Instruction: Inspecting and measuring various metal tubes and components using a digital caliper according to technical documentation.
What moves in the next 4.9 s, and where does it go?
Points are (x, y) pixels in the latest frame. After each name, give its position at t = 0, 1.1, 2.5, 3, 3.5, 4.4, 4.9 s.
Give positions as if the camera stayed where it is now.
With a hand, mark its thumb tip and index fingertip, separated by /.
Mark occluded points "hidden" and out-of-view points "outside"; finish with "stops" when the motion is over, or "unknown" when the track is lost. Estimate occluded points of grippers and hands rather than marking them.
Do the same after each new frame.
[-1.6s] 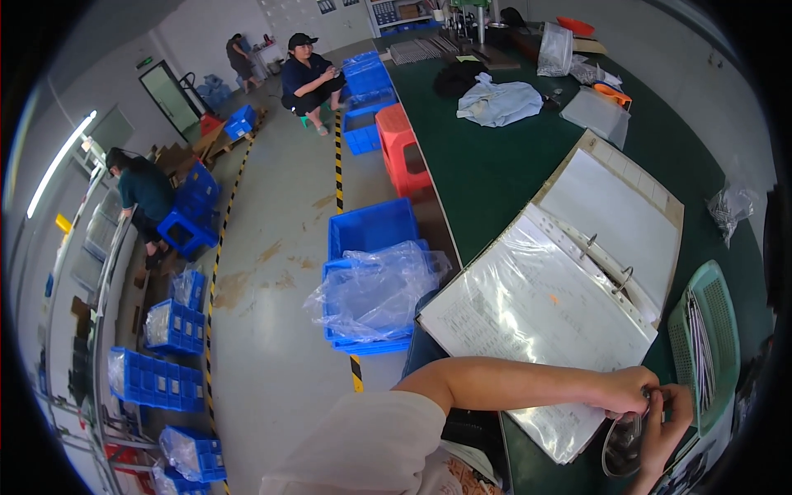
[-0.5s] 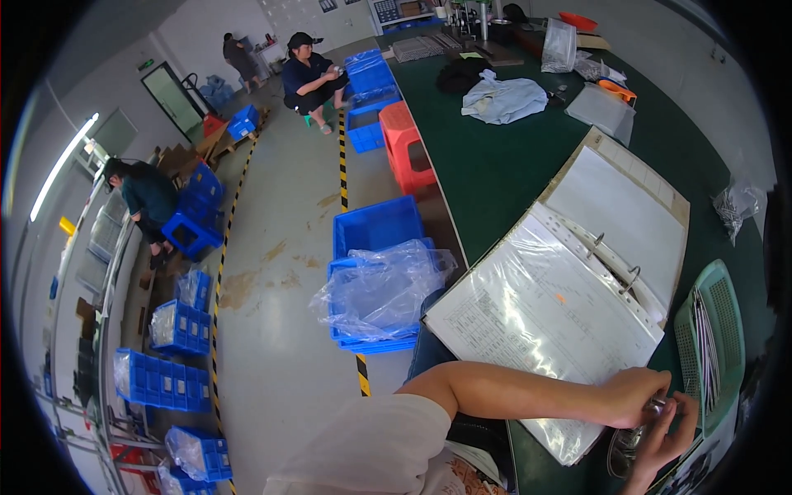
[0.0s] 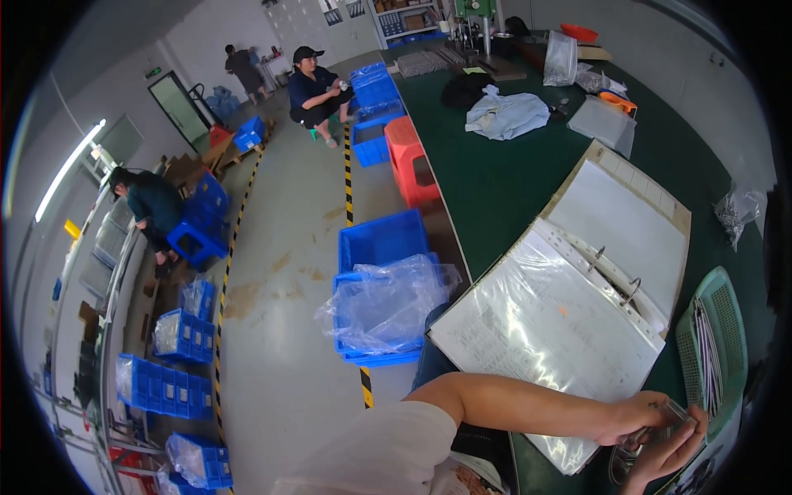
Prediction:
clear capped pin gauge vial: (676, 411) hidden (657, 421) (658, 417) (670, 403) (675, 408) (693, 457)
left hand: (667, 423)/(666, 421) (641, 425)/(648, 408) (643, 423)/(639, 414) (646, 426)/(642, 416) (651, 419)/(647, 408) (664, 418)/(644, 424) (660, 382)/(653, 386)
right hand: (691, 425)/(696, 408) (668, 400)/(667, 399) (686, 399)/(676, 396) (677, 408)/(668, 408) (672, 408)/(678, 388) (648, 423)/(687, 393) (681, 453)/(717, 435)

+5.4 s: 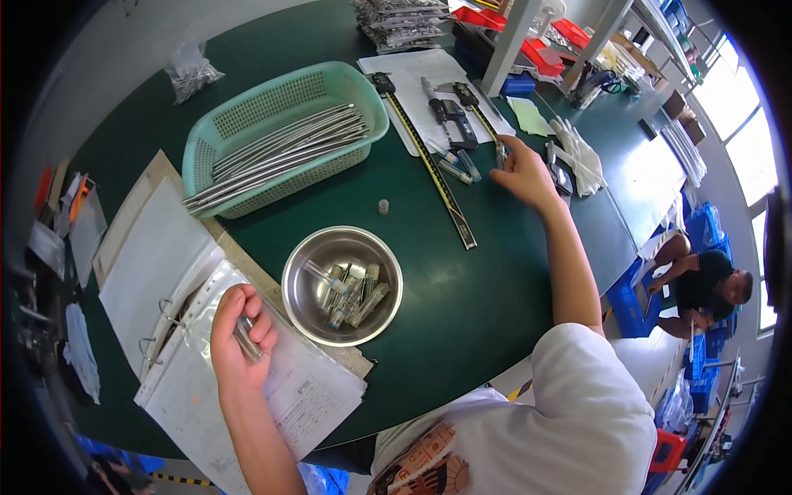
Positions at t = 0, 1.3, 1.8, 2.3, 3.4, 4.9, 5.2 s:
bunch of clear vials: (247, 339) (246, 342) (250, 341) (250, 345) (253, 343) (269, 334) (268, 330)
clear capped pin gauge vial: (501, 155) (482, 163) stops
thin steel gauge pin: hidden hidden hidden hidden hidden (350, 247) (298, 283)
left hand: (235, 294)/(245, 291) (234, 294)/(244, 290) (239, 292)/(255, 289) (241, 297)/(257, 293) (244, 293)/(260, 289) (260, 283)/(273, 282) (266, 282)/(285, 283)
right hand: (495, 175)/(501, 140) (441, 190)/(418, 172) (388, 299)/(381, 269) (387, 305)/(391, 285) (360, 276)/(362, 275) (389, 245)/(390, 232) (332, 275)/(336, 262)

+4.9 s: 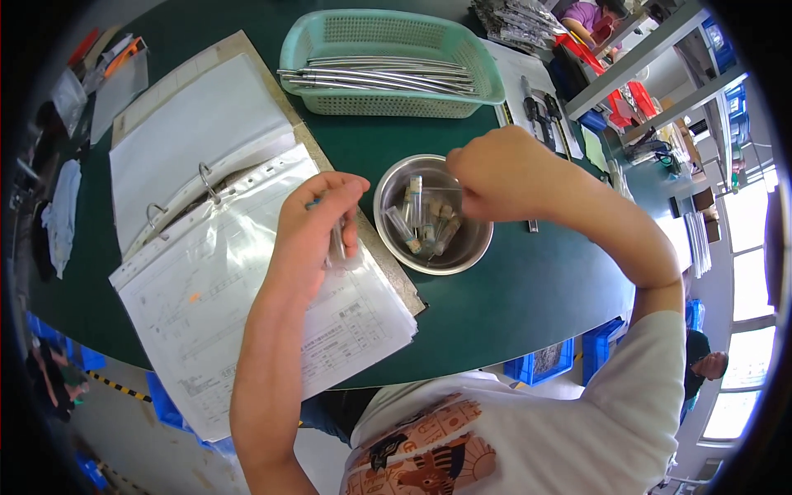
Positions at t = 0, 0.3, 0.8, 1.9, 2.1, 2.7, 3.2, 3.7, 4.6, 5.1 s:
small grey vial cap: (477, 165) (477, 165) (477, 165) (477, 165) (472, 155) (381, 184) (372, 179) (380, 192) (361, 173) (355, 170)
thin steel gauge pin: (441, 189) (403, 196) (398, 209) hidden hidden hidden (371, 161) (393, 172) (364, 146) (356, 143)
clear plastic vial tube: hidden hidden hidden hidden hidden hidden hidden (431, 144) (382, 171) (428, 99)
left hand: (357, 181)/(363, 188) (366, 183)/(374, 194) (362, 196)/(373, 203) (350, 191)/(367, 197) (354, 196)/(366, 199) (367, 187)/(364, 184) (362, 198)/(360, 184) (369, 209)/(370, 195) (351, 192)/(357, 178) (342, 191)/(348, 176)
right hand: (481, 202)/(484, 191) (449, 200)/(459, 190) (450, 206)/(452, 198) (491, 166)/(486, 152) (479, 162)/(477, 151) (396, 184)/(387, 170) (383, 142)/(379, 126) (538, 68)/(439, 40) (398, 154)/(389, 88) (432, 118)/(412, 85)

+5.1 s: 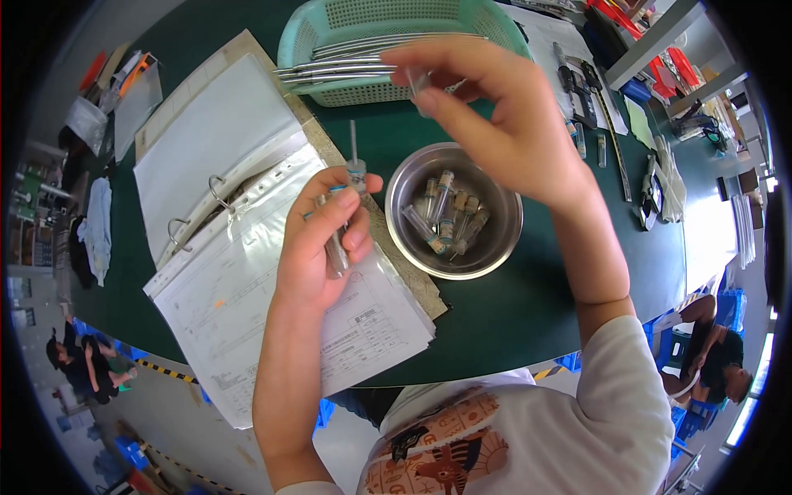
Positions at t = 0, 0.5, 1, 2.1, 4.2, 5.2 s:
bunch of clear vials: (334, 241) (343, 246) (344, 246) (321, 229) (324, 232) (341, 236)
small grey vial cap: (356, 170) (378, 181) (375, 178) hidden hidden hidden
thin steel gauge pin: (354, 140) (389, 153) (385, 152) hidden hidden hidden
clear plastic vial tube: (418, 84) (394, 103) (395, 114) (569, 138) (587, 146) (587, 146)
left hand: (342, 195)/(352, 175) (362, 205)/(371, 184) (361, 203)/(370, 183) (304, 181)/(330, 162) (317, 185)/(340, 165) (358, 191)/(360, 169)
right hand: (427, 105)/(396, 70) (403, 102)/(386, 70) (400, 111)/(383, 83) (569, 126)/(579, 119) (470, 190)/(467, 187) (612, 163)/(619, 156)

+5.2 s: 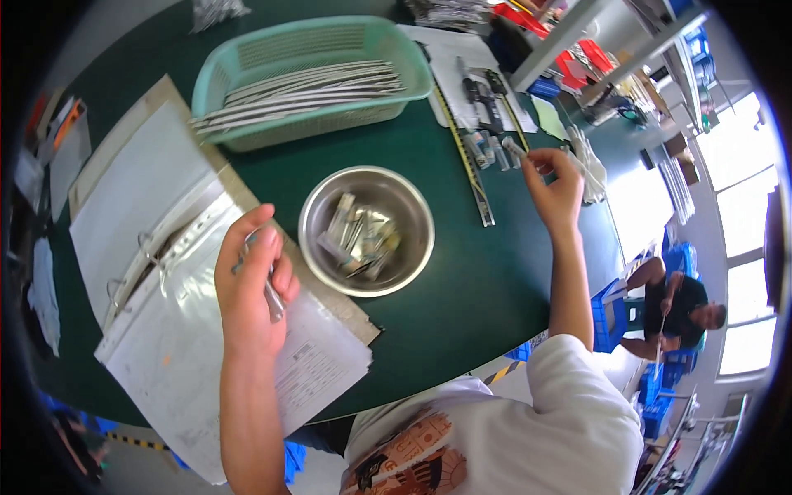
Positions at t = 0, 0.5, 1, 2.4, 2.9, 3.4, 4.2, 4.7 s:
round steel bowl: (366, 231) (366, 231) (464, 192) (567, 114) stops
bunch of clear vials: (266, 282) (390, 229) hidden hidden hidden hidden hidden hidden
vial with tan label: (515, 150) (499, 173) stops
vial with blue and white label: hidden (464, 138) (464, 138) (464, 138) (464, 138) (464, 138) (517, 150) (513, 188)
left hand: (274, 236)/(275, 214) (405, 235)/(401, 197) (206, 252)/(208, 267) (239, 250)/(222, 281) (239, 261)/(222, 292) stops
right hand: (526, 165)/(533, 157) (470, 206)/(482, 190) (490, 200)/(472, 184) (513, 163)/(515, 157) (489, 176)/(491, 170) (497, 172)/(500, 166) (516, 164)/(521, 154) (503, 195)/(510, 174)

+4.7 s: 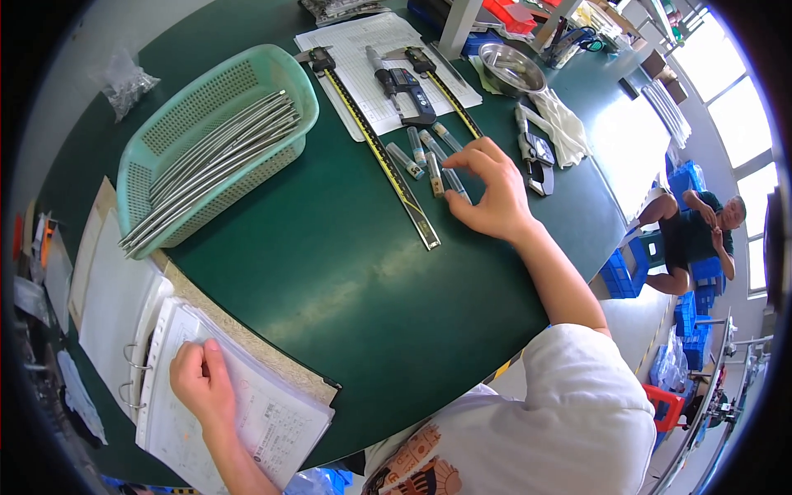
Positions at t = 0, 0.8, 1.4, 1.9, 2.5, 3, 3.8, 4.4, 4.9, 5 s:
clear vial with blue-edged label: (417, 146) (400, 136) (247, 338) (230, 356) (187, 370) (205, 344) (194, 367) (211, 402) (191, 384) (184, 386)
round labelled vial cap: hidden hidden (257, 318) (232, 334) (178, 351) (197, 322) (194, 350) (190, 301) (195, 297) (197, 304)
left hand: (208, 342)/(206, 371) (211, 347)/(210, 374) (265, 347)/(242, 334) (251, 369)/(265, 356) (188, 384)/(237, 396) (215, 360)/(236, 322) (196, 359)/(240, 380) (160, 373)/(232, 377) (196, 373)/(212, 362) (192, 377)/(200, 364)
right hand: (449, 193)/(451, 166) (401, 142)/(420, 140) (272, 333)/(241, 318) (238, 344)/(217, 324) outside outside (196, 352)/(191, 355) (197, 301)/(184, 314) (186, 326)/(187, 316) (189, 328)/(187, 320)

